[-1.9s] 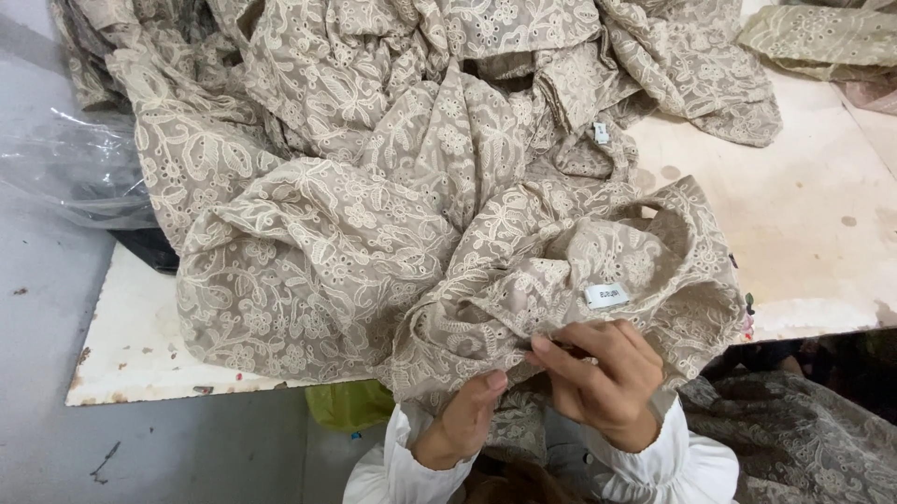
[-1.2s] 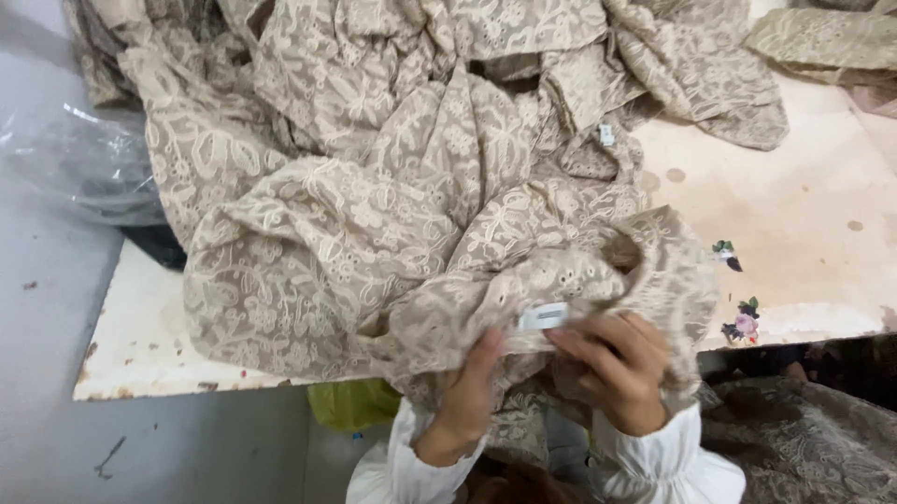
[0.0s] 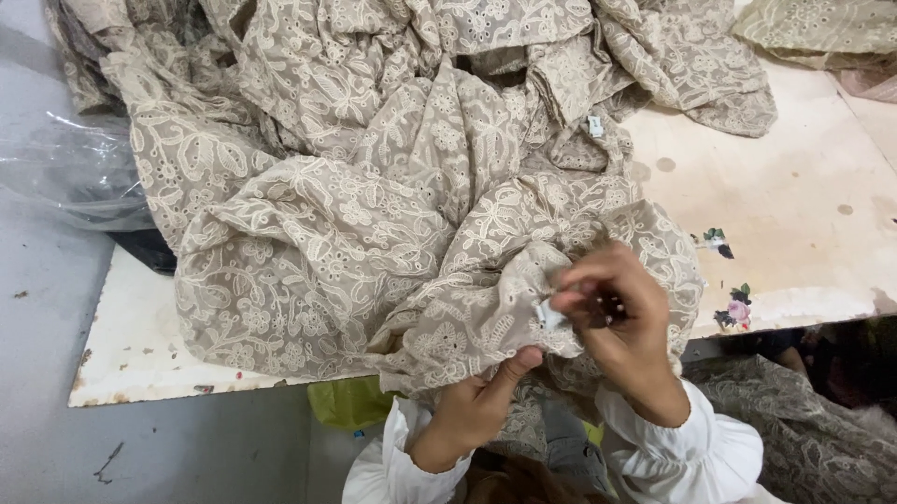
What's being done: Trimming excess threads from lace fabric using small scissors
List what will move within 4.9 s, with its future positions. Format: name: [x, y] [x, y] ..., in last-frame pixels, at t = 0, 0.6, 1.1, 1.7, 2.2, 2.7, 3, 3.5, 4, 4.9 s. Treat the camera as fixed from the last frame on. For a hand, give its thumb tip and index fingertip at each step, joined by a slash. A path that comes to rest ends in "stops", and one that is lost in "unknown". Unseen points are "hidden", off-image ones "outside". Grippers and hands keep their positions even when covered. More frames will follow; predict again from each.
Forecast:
small dark thread snips: [603, 305] [591, 332] [580, 368] [584, 341] [582, 337] [593, 354] [607, 358] [648, 376] [599, 337] [623, 367]
left hand: [532, 356]/[535, 369] [530, 360]/[528, 324] [523, 354]/[539, 332] [508, 355]/[501, 313] [515, 356]/[515, 316] [523, 349]/[528, 340] [512, 334]/[501, 365] [506, 348]/[490, 369] [502, 349]/[503, 335] [504, 373]/[511, 373]
right hand: [566, 301]/[569, 288] [566, 349]/[572, 330] [564, 388]/[569, 335] [572, 351]/[595, 321] [551, 344]/[553, 331] [551, 342]/[566, 329] [556, 354]/[573, 317] [612, 379]/[606, 373] [573, 354]/[588, 333] [572, 375]/[566, 351]

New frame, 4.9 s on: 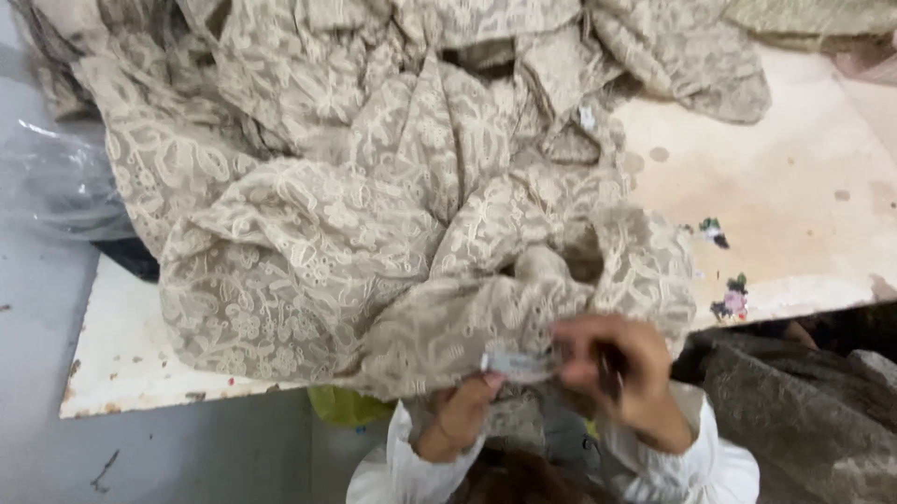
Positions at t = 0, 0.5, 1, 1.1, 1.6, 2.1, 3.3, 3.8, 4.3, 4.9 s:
beige embroidered lace garment: [488, 297] [476, 285] [503, 148] [502, 194] [472, 278] [478, 282] [478, 296] [481, 297] [490, 297] [494, 313]
small dark thread snips: [610, 368] [595, 365] [848, 31] [717, 153] [572, 299] [693, 304] [589, 337] [666, 366] [663, 365] [682, 394]
left hand: [495, 375]/[502, 374] [408, 331]/[402, 297] [347, 142]/[360, 79] [375, 193]/[351, 139] [454, 344]/[451, 330] [455, 338]/[464, 325] [466, 352]/[467, 333] [505, 341]/[507, 318] [491, 311]/[469, 325] [466, 353]/[498, 323]
right hand: [559, 378]/[552, 353] [569, 350]/[553, 332] [821, 21]/[809, 25] [735, 105]/[718, 134] [541, 297]/[559, 293] [667, 276]/[669, 292] [557, 314]/[555, 303] [607, 330]/[596, 304] [610, 340]/[639, 381] [638, 369]/[650, 405]

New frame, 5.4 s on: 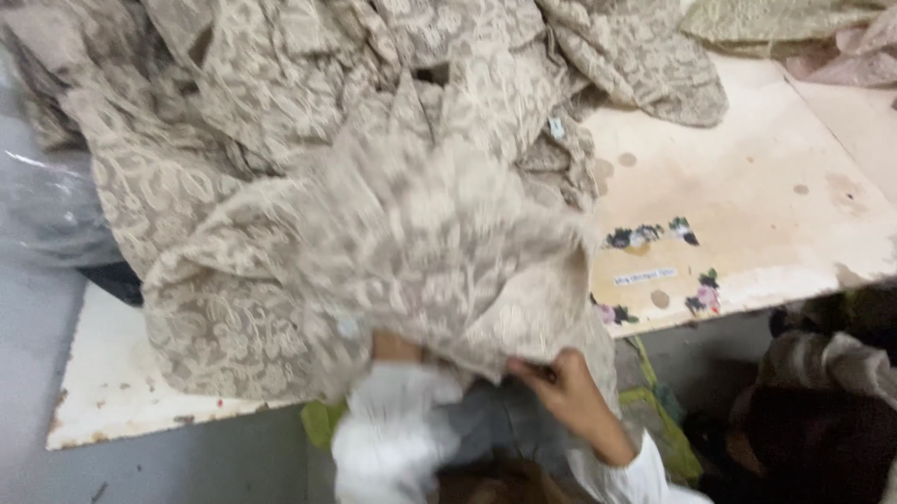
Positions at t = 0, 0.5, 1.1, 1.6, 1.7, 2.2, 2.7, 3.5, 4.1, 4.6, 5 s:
beige embroidered lace garment: [442, 259] [434, 316] [472, 307] [465, 321] [464, 313] [480, 327] [475, 288] [480, 284] [441, 277] [442, 285] [440, 286]
small dark thread snips: [541, 372] [555, 314] [634, 326] [648, 325] [632, 324] [556, 256] [571, 288] [602, 306] [589, 331] [628, 338] [521, 311]
right hand: [519, 370]/[529, 370] [522, 307]/[529, 286] [604, 289]/[606, 294] [616, 293]/[606, 278] [587, 293]/[587, 267] [514, 246]/[508, 249] [549, 273]/[537, 251] [573, 275]/[574, 278] [559, 302]/[558, 295] [586, 326]/[588, 301] [535, 307]/[514, 311]

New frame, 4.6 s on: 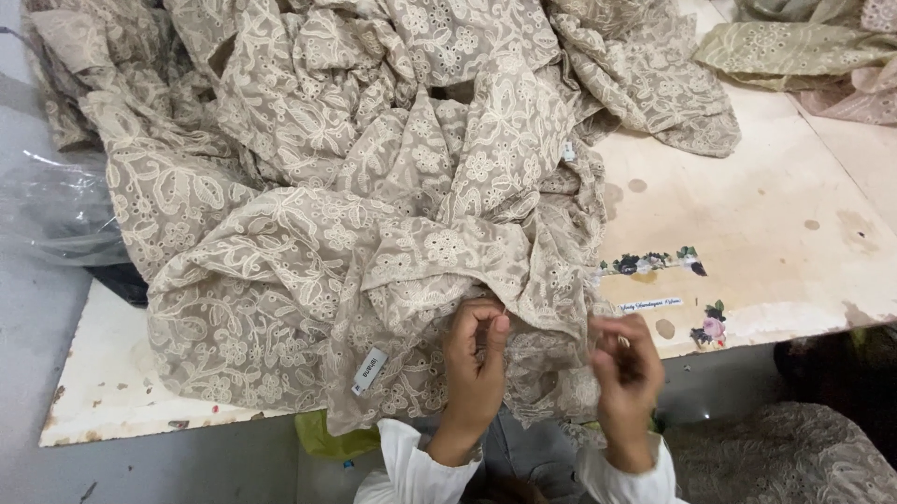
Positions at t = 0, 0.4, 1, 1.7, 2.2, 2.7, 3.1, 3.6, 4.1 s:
small dark thread snips: [625, 364] [519, 331] [519, 323] [580, 329] [580, 338] [588, 343] [540, 344] [542, 336] [572, 364]
left hand: [503, 317]/[509, 326] [499, 322]/[507, 329] [507, 328]/[508, 339] [534, 320]/[530, 322] [525, 312]/[523, 305] [510, 318]/[518, 324] [515, 318]/[520, 328] [527, 330]/[527, 335] [424, 347]/[429, 336]
right hand: [583, 349]/[586, 324] [533, 327]/[512, 331] [526, 310]/[525, 333] [550, 318]/[556, 298] [542, 324]/[541, 313] [556, 340]/[550, 318] [550, 331]/[527, 338] [549, 317]/[543, 343] [560, 378]/[533, 337]

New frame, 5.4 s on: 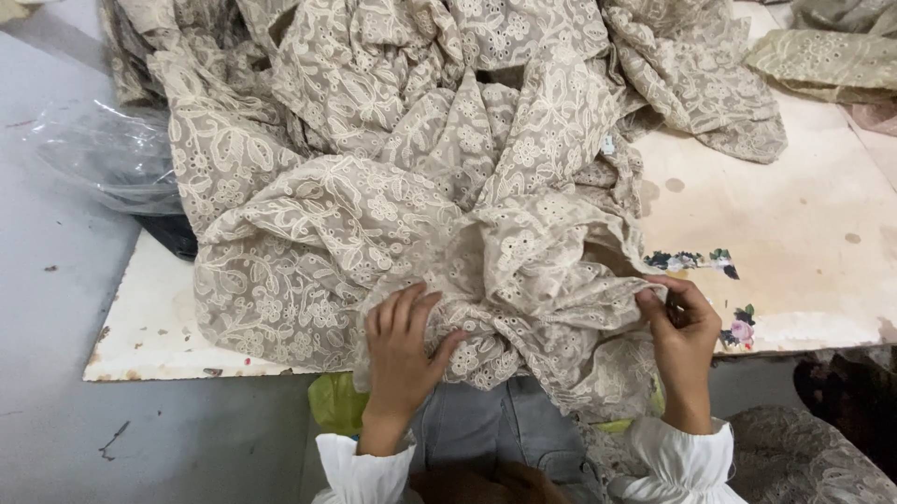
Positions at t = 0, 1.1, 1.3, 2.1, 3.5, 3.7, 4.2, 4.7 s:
beige embroidered lace garment: [505, 294] [501, 308] [514, 319] [506, 313] [487, 298] [493, 306] [499, 299] [509, 311]
small dark thread snips: [676, 309] [602, 340] [624, 380] [573, 339] [570, 313] [576, 321] [578, 336] [625, 320]
left hand: [462, 334]/[439, 299] [515, 408]/[513, 417] [555, 439]/[556, 440] [407, 282]/[403, 273] [333, 282]/[341, 276] [371, 333]/[364, 327] [417, 287]/[404, 273] [372, 300]/[384, 292]
right hand: [641, 294]/[645, 281] [563, 315]/[563, 306] [580, 351]/[582, 335] [566, 331]/[535, 319] [538, 300]/[538, 297] [536, 305]/[540, 300] [543, 313]/[543, 314] [586, 301]/[581, 296]

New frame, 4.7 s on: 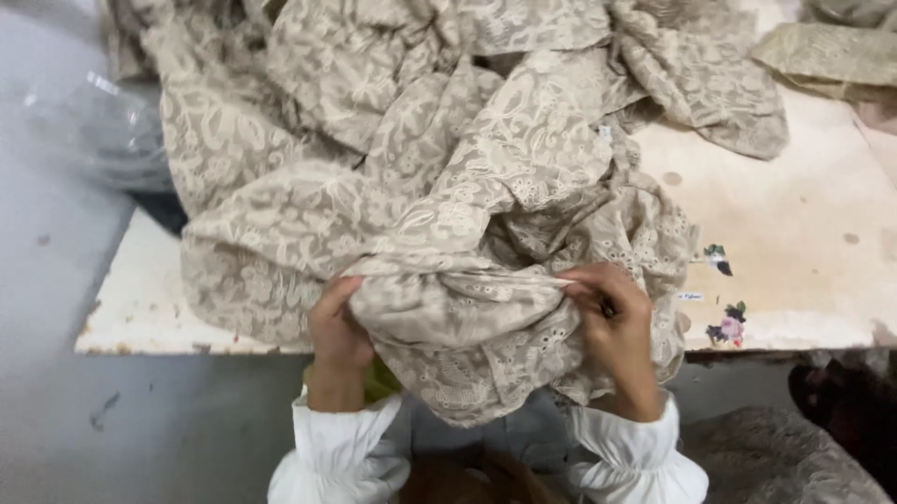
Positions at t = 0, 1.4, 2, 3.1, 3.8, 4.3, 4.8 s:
beige embroidered lace garment: [491, 294] [469, 287] [464, 300] [488, 275] [477, 296] [480, 292] [465, 284]
small dark thread snips: [605, 307] [571, 333] [566, 301] [593, 261] [584, 300] [569, 299] [555, 298]
left hand: [356, 279]/[369, 271] [377, 252]/[389, 267] [336, 230]/[324, 230] [432, 258]/[435, 263] [389, 299]/[415, 308] [401, 286]/[405, 278] [384, 191]/[362, 164]
right hand: [568, 287]/[563, 281] [523, 338]/[525, 336] [526, 272]/[525, 270] [560, 234]/[556, 237] [544, 280]/[541, 281] [581, 268]/[576, 288] [504, 298]/[507, 287]

